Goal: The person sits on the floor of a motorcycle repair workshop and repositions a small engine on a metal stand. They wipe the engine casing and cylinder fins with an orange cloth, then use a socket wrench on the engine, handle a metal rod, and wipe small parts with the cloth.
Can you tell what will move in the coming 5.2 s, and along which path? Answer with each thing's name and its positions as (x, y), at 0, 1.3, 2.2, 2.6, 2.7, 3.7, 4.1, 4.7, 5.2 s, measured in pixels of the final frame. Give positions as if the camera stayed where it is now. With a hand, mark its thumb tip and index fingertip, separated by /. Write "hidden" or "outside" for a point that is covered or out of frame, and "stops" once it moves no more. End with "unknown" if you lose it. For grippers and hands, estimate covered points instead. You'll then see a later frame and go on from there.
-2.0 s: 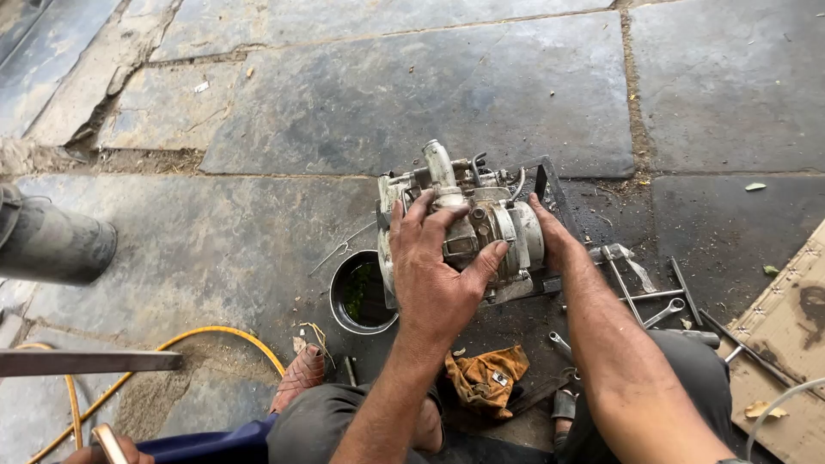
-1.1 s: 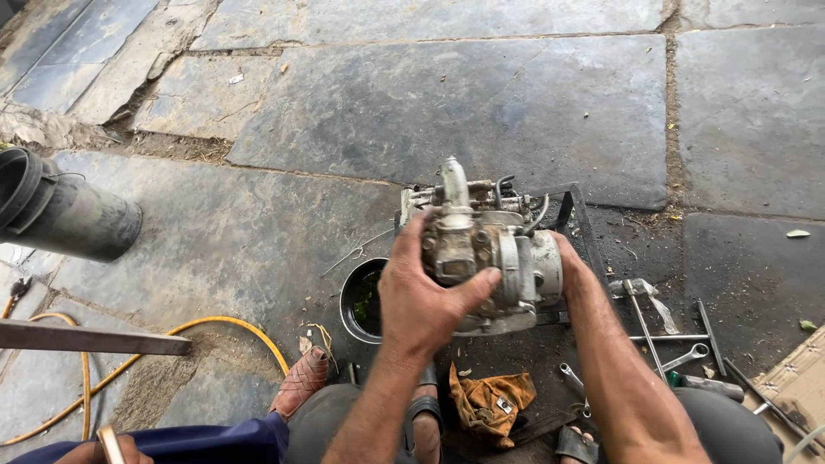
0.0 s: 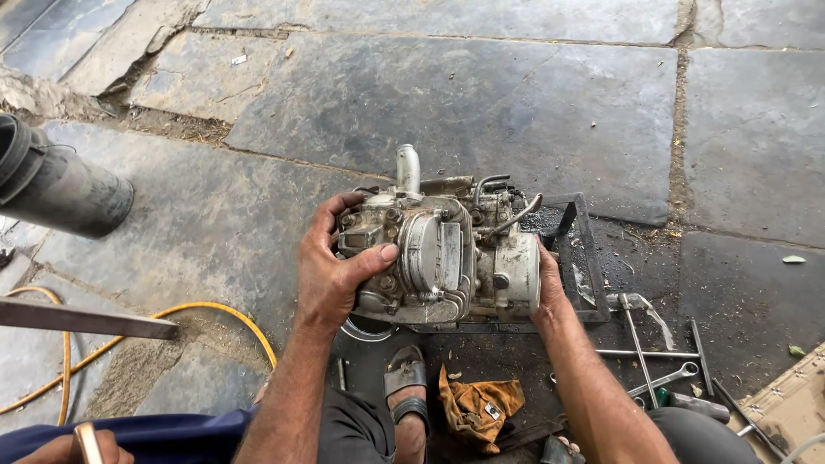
silver motorcycle engine: (445, 255) (448, 260) (466, 270) (548, 265) (569, 269) (577, 258) (544, 238) (521, 237) (504, 237)
left hand: (388, 252)/(359, 197) (389, 256)/(337, 193) (353, 269)/(390, 252) (434, 256)/(469, 251) (449, 255)/(485, 246) (428, 233)/(479, 237) (410, 200)/(460, 195) (402, 193)/(439, 185) (387, 180)/(401, 187)
right hand: (538, 242)/(517, 247) (528, 244)/(518, 252) (549, 249)/(535, 259) (653, 250)/(634, 261) (677, 252)/(657, 262) (701, 213)/(683, 233) (652, 195)/(648, 216) (625, 207)/(620, 213) (601, 207)/(602, 222)

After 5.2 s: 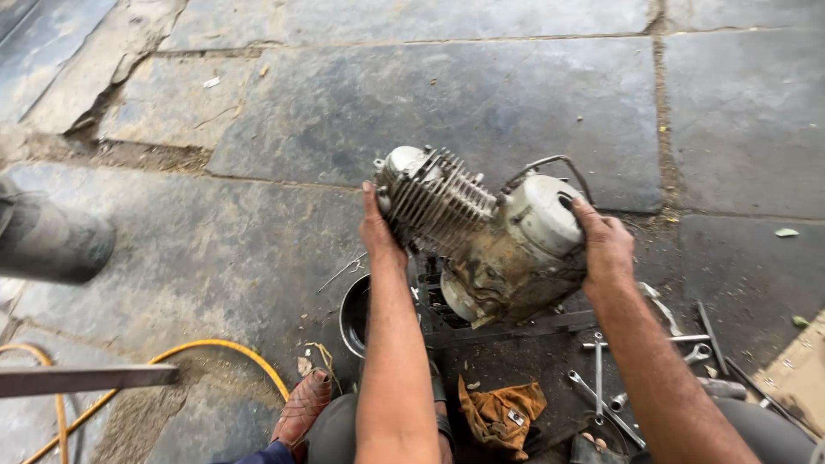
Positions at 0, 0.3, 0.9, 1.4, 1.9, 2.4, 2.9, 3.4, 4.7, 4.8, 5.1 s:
silver motorcycle engine: (490, 238) (481, 231) (483, 232) (483, 237) (486, 230) (488, 238) (489, 234) (489, 234) (467, 259) stops
left hand: (369, 191)/(382, 195) (357, 158)/(352, 180) (371, 147)/(370, 168) (366, 151)/(382, 167) (361, 153)/(383, 165) (368, 173)/(391, 169) (344, 187)/(370, 166) (346, 186)/(370, 159) (313, 253)/(331, 229) stops
right hand: (580, 204)/(582, 217) (609, 204)/(592, 218) (598, 236)/(572, 255) (580, 235)/(549, 238) (579, 240)/(551, 243) (571, 235)/(543, 238) (601, 262)/(573, 263) (574, 237)/(545, 241) (582, 219)/(564, 223) (584, 218)/(567, 217) (590, 221)/(574, 220)

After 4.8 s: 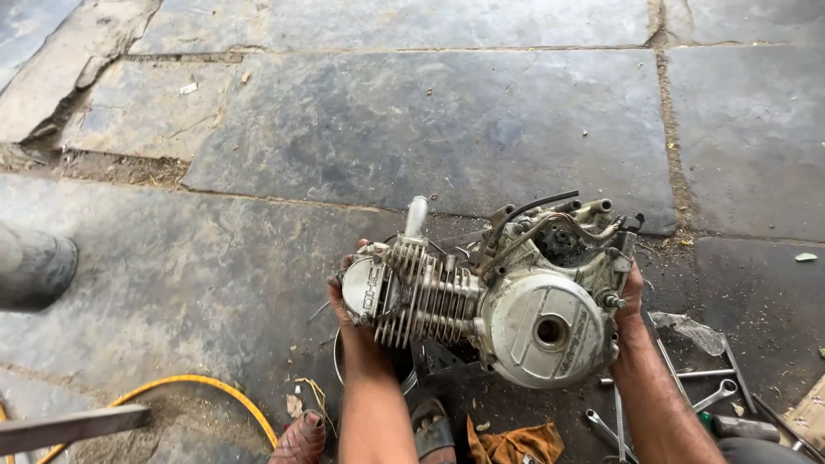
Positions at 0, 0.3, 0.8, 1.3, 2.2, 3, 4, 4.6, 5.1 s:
silver motorcycle engine: (499, 294) (491, 295) (489, 297) (492, 273) (503, 260) stops
stained orange cloth: (514, 446) (514, 446) (514, 446) (514, 446) (514, 446) (520, 430) outside outside outside
left hand: (328, 279)/(350, 256) (328, 282)/(348, 259) (330, 287)/(350, 263) (357, 241)/(356, 243) (464, 166)/(405, 139) outside/(553, 365) (498, 415)/(509, 403) (549, 438)/(555, 432) (543, 453)/(517, 406)
right hand: (622, 251)/(603, 249) (625, 253)/(607, 250) (621, 249)/(594, 249) (624, 242)/(594, 252) (638, 301)/(587, 313) (529, 404)/(517, 388) outside/(527, 420) (567, 424)/(544, 396) (562, 423)/(549, 437)

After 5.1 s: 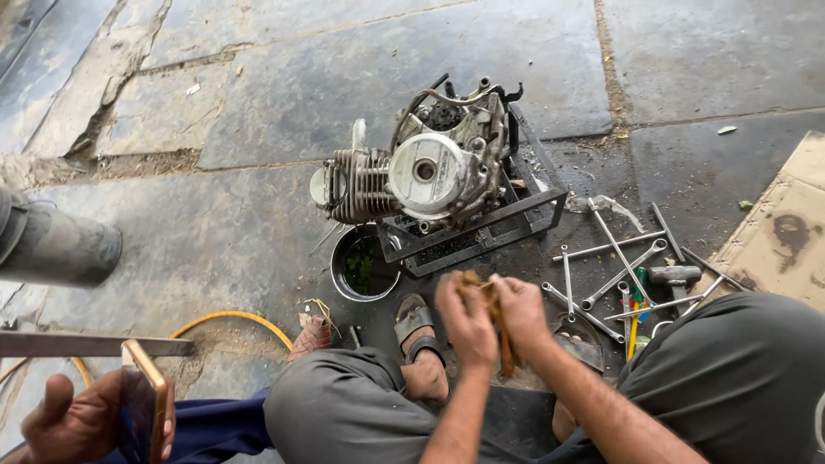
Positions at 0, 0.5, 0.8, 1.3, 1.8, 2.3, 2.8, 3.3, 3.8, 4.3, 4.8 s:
stained orange cloth: (491, 316) (464, 278) (515, 330) (467, 284) (513, 305) (488, 291) (497, 291) (537, 151) (516, 165) (514, 120) (514, 116)
left hand: (463, 289)/(453, 273) (435, 273)/(452, 278) (485, 294)/(507, 305) (446, 286)/(459, 290) (486, 290)/(499, 304) (460, 283)/(473, 286) (468, 283)/(473, 289) (466, 268)/(432, 234) (488, 312)/(459, 248) (498, 322)/(473, 259) (499, 324)/(476, 263)
right hand: (492, 283)/(487, 299) (521, 283)/(480, 276) (499, 265)/(490, 245) (476, 312)/(470, 276) (523, 263)/(503, 266) (486, 286)/(481, 268) (513, 281)/(513, 283) (571, 138)/(567, 116) (545, 167)/(519, 157) (505, 148)/(504, 130) (521, 149)/(511, 119)

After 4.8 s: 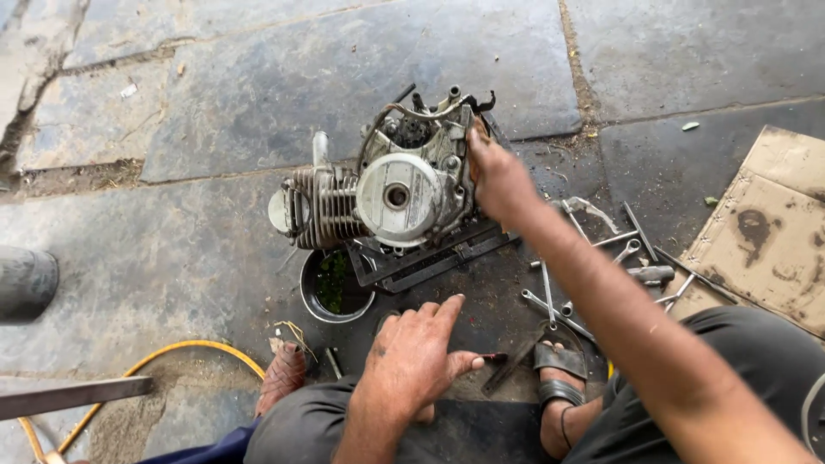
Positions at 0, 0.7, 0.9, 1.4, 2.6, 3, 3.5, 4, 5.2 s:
stained orange cloth: (477, 139) (484, 195) (475, 169) (466, 143) (471, 192) (468, 207) (479, 221) (473, 170) (449, 206)
left hand: (483, 364)/(452, 296) (482, 363)/(455, 296) (481, 366)/(454, 296) (486, 368)/(461, 295) (491, 372)/(470, 298) (491, 372)/(472, 299) (493, 383)/(476, 308) (491, 378)/(469, 303) (494, 379)/(468, 312)
right hand: (487, 165)/(474, 135) (482, 164)/(467, 161) (470, 129)/(462, 119) (463, 155)/(458, 139) (473, 191)/(464, 177) (469, 194)/(457, 188) (480, 212)/(473, 210) (471, 175)/(466, 178) (446, 209)/(447, 216)

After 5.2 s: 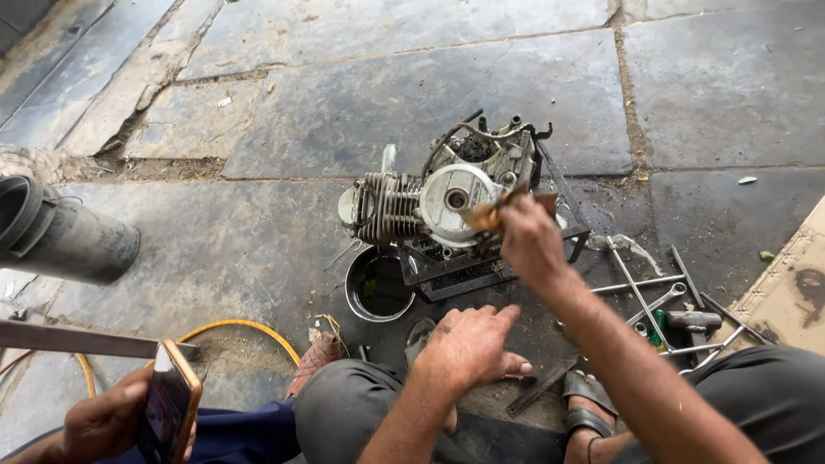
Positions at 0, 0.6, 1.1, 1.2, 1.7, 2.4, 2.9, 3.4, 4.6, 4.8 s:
stained orange cloth: (503, 211) (529, 240) (495, 231) (490, 234) (560, 275) (525, 321) (496, 358) (507, 353) (540, 316) (578, 244)
left hand: (527, 372)/(509, 310) (511, 371)/(483, 332) (500, 367)/(469, 330) (495, 366)/(461, 338) (533, 355)/(492, 279) (534, 349)/(518, 296) (471, 282)/(486, 301) (481, 294)/(488, 303) (516, 294)/(514, 282) (523, 329)/(517, 318)
right hand: (500, 213)/(499, 221) (522, 270)/(519, 263) (453, 244)/(456, 242) (438, 248)/(439, 245) (595, 296)/(579, 281) (534, 290)/(520, 277) (491, 339)/(486, 308) (494, 322)/(488, 320) (546, 289)/(539, 281) (599, 192)/(599, 197)

